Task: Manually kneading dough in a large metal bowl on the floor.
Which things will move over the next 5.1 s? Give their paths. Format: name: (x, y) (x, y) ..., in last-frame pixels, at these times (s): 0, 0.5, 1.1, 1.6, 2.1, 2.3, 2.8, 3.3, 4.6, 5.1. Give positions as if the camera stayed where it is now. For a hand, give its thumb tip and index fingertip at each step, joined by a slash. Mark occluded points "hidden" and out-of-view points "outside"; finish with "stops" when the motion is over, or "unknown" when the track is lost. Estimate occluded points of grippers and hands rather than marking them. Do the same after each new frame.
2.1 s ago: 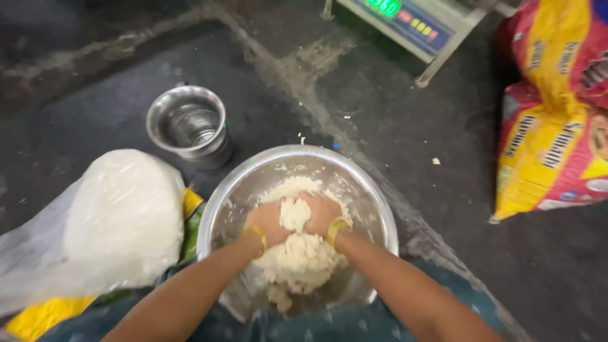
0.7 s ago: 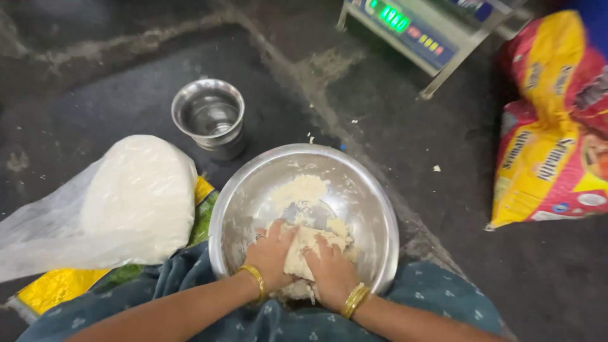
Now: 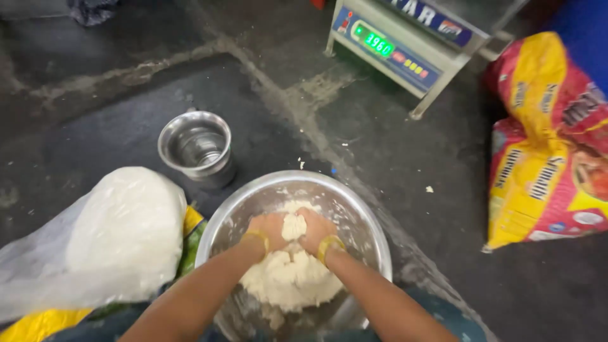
pale lump of dough: (291, 266) (300, 290) (306, 282) (320, 294) (310, 284) (298, 282) (293, 266) (296, 269) (295, 266) (281, 265)
left hand: (295, 238)/(289, 226) (293, 304)/(299, 278) (292, 305)/(299, 286) (309, 286)/(297, 247) (301, 289)/(288, 246) (291, 308)/(301, 232) (293, 252)/(289, 225) (296, 242)/(290, 227) (291, 279)/(295, 236) (303, 262)/(328, 232)
right hand: (299, 235)/(298, 218) (280, 235)/(286, 231) (351, 272)/(352, 265) (328, 262)/(339, 264) (296, 263)/(304, 239) (308, 317)/(298, 257) (300, 248)/(299, 229) (300, 229)/(299, 222) (297, 277)/(301, 243) (300, 245)/(311, 240)

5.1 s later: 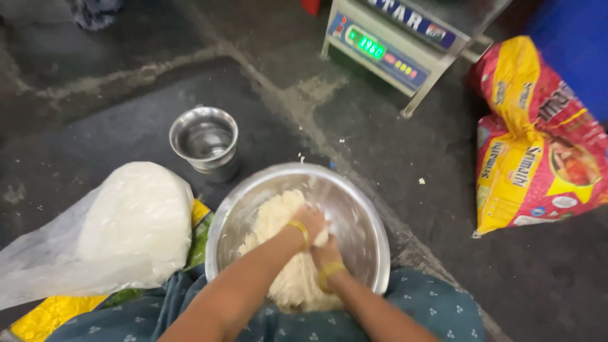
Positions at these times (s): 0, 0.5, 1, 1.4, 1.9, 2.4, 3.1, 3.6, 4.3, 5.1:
pale lump of dough: (288, 252) (301, 254) (297, 265) (299, 277) (300, 273) (313, 279) (305, 270) (308, 264) (318, 283) (306, 270)
left hand: (308, 249)/(330, 220) (266, 218)/(257, 227) (288, 222)/(265, 217) (301, 296)/(292, 245) (300, 233)/(292, 218) (297, 285)/(306, 244) (299, 299)/(301, 244) (296, 248)/(292, 223) (297, 294)/(296, 255) (302, 284)/(295, 237)
right hand: (305, 230)/(315, 228) (313, 202)/(313, 202) (290, 240)/(295, 227) (303, 284)/(301, 248) (302, 236)/(307, 212) (316, 240)/(303, 221) (309, 288)/(304, 249) (298, 235)/(306, 227) (315, 276)/(303, 246) (307, 276)/(303, 247)

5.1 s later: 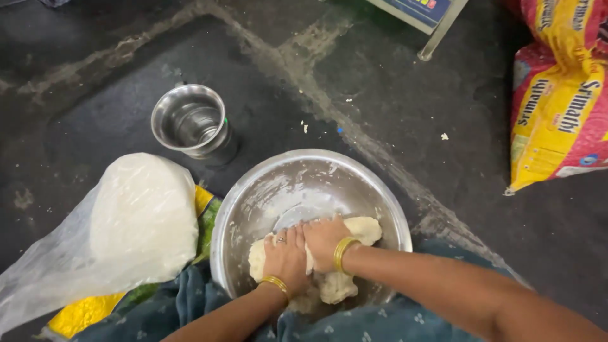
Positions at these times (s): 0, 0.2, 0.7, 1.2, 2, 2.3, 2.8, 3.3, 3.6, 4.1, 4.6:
pale lump of dough: (313, 258) (313, 261) (308, 245) (315, 248) (323, 253) (336, 259) (312, 277) (325, 259) (320, 255) (322, 252) (325, 251)
left hand: (310, 274)/(297, 220) (302, 255)/(295, 213) (294, 214)/(292, 180) (269, 193)/(291, 202) (337, 271)/(318, 220) (332, 237)/(325, 209) (317, 227)/(310, 218) (331, 291)/(313, 225) (331, 289)/(315, 231) (320, 237)/(320, 207) (295, 237)/(280, 230)
right hand: (315, 265)/(309, 231) (302, 239)/(307, 230) (320, 227)/(343, 216) (309, 166)/(311, 188) (345, 267)/(330, 221) (331, 225)/(333, 207) (334, 271)/(323, 237) (337, 291)/(323, 242) (338, 273)/(326, 237) (320, 230)/(328, 209) (358, 218)/(362, 206)

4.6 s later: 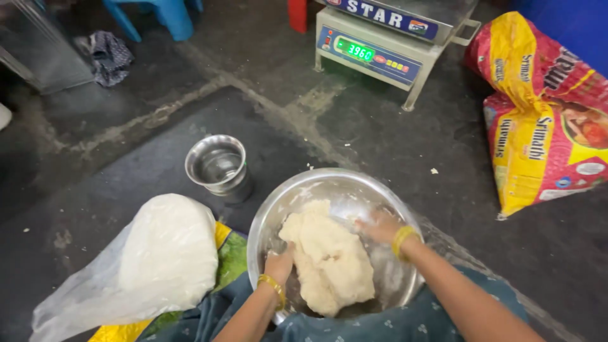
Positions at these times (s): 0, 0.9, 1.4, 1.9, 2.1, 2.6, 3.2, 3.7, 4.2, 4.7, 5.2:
pale lump of dough: (328, 258) (336, 260) (350, 270) (341, 273) (342, 286) (346, 294) (340, 285) (350, 294) (353, 302) (354, 295) (346, 292)
left hand: (300, 245)/(286, 242) (344, 262)/(329, 230) (345, 264)/(327, 234) (329, 240)/(312, 224) (335, 270)/(320, 234) (350, 310)/(347, 262) (342, 310)/(337, 264) (347, 311)/(340, 268) (347, 310)/(334, 267) (348, 302)/(336, 267) (361, 305)/(331, 258)
right hand: (356, 224)/(359, 216) (332, 255)/(324, 222) (345, 258)/(333, 232) (327, 234)/(326, 221) (346, 264)/(329, 235) (285, 275)/(283, 270) (353, 249)/(346, 243) (360, 237)/(359, 232) (348, 262)/(350, 266) (340, 261)/(345, 256) (361, 298)/(337, 258)

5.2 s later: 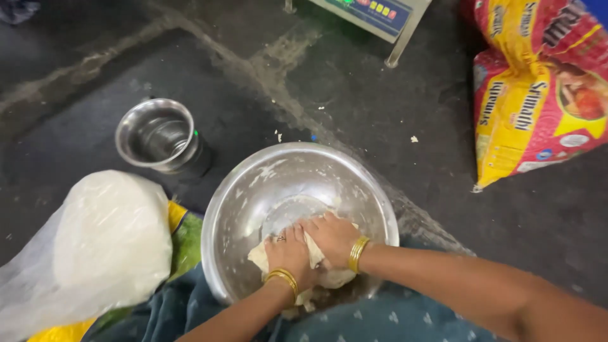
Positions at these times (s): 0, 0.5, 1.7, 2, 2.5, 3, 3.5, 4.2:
pale lump of dough: (309, 256) (304, 253) (300, 256) (296, 248) (298, 266) (302, 251) (299, 251) (317, 255)
left hand: (325, 269)/(295, 220) (305, 225)/(300, 201) (302, 267)/(298, 224) (298, 234)/(298, 197) (287, 280)/(315, 265) (289, 258)/(288, 250) (235, 216)/(263, 227) (324, 276)/(299, 218)
right hand: (325, 262)/(301, 221) (307, 217)/(299, 200) (319, 259)/(308, 228) (305, 216)/(314, 208) (336, 243)/(348, 217) (313, 194)/(311, 203) (267, 204)/(275, 210) (339, 250)/(310, 219)

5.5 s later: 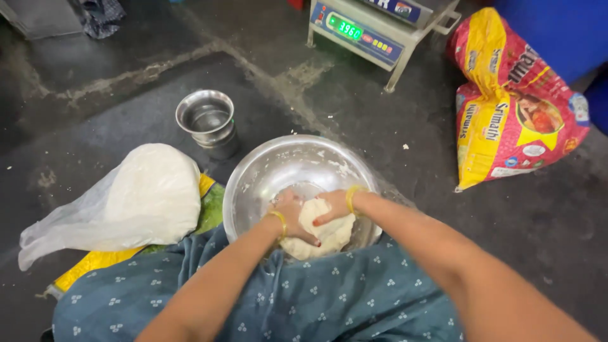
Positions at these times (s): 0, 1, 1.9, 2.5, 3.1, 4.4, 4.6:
pale lump of dough: (316, 228) (305, 215) (306, 234) (325, 230) (323, 227) (317, 228) (316, 225)
left hand: (317, 252)/(303, 204) (310, 224)/(329, 184) (257, 200)/(276, 203) (342, 250)/(313, 193) (316, 199)/(307, 179) (313, 230)/(318, 204) (309, 226)/(315, 200)
right hand: (319, 229)/(313, 203) (307, 216)/(318, 200) (273, 197)/(273, 200) (343, 241)/(321, 201) (318, 196)/(314, 183) (319, 201)/(315, 199) (327, 188)/(321, 187)

